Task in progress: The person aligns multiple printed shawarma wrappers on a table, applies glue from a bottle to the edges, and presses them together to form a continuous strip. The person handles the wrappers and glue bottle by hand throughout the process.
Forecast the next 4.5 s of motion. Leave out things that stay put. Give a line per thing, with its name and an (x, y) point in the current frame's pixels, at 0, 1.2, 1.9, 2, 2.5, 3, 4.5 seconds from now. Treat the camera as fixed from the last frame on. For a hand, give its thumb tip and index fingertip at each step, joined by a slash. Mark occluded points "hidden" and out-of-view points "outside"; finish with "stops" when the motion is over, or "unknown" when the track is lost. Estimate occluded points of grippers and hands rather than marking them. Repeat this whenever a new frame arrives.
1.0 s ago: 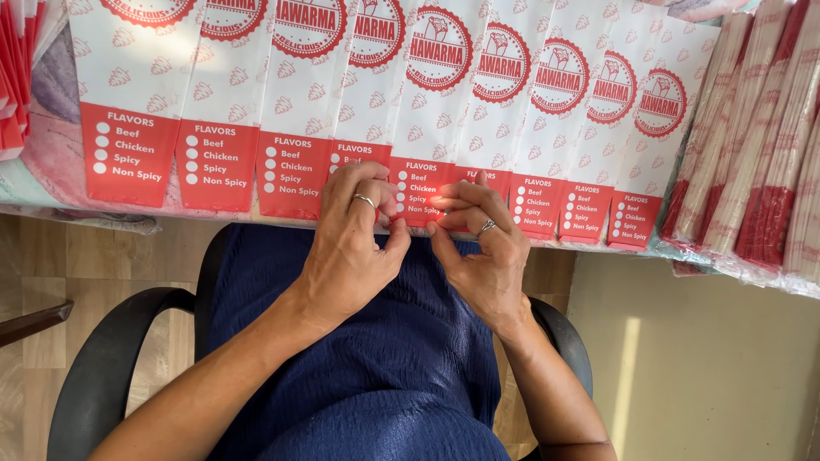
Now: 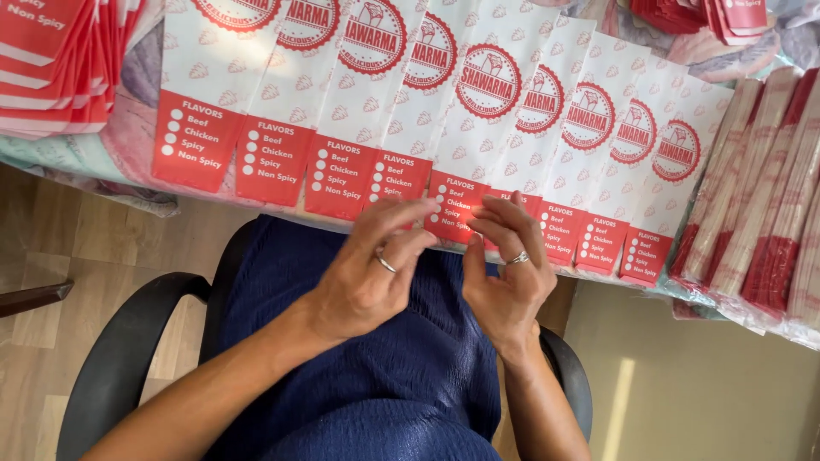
left hand: (423, 239)/(438, 237) (379, 212)/(371, 206) (362, 220)/(379, 211) (364, 234)/(380, 230) (295, 209)/(310, 206) (312, 200)/(295, 206) (232, 206)/(246, 175)
right hand: (478, 227)/(468, 223) (402, 222)/(416, 230) (409, 222)/(410, 213) (408, 218)/(405, 208) (339, 224)/(342, 217) (338, 210)/(344, 218) (318, 212)/(295, 200)

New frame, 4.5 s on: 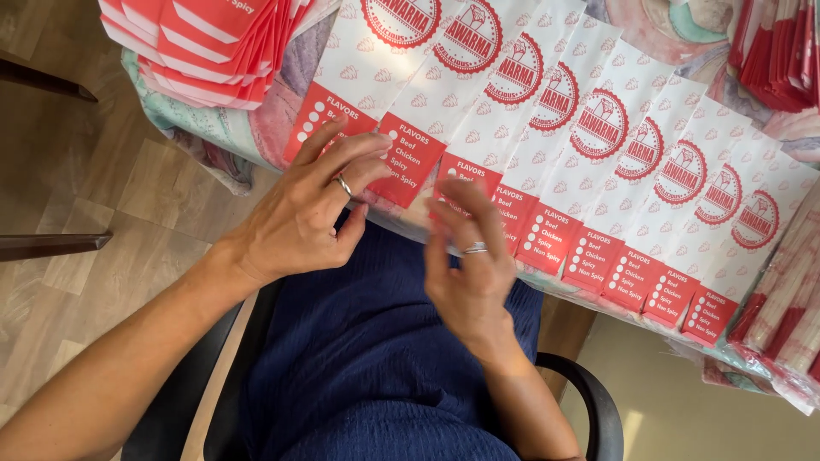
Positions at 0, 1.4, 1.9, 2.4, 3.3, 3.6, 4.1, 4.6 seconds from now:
left hand: (358, 196)/(385, 171) (380, 182)/(366, 160) (339, 170)/(368, 166) (286, 169)/(287, 138) (293, 138)/(280, 143) (315, 147)/(285, 134) (281, 130)/(275, 122) (309, 127)/(277, 109)
right hand: (442, 218)/(429, 203) (407, 200)/(412, 193) (415, 200)/(418, 194) (324, 187)/(331, 170) (339, 165)/(340, 170) (337, 161)/(337, 153) (340, 169)/(347, 156) (348, 163)/(351, 156)

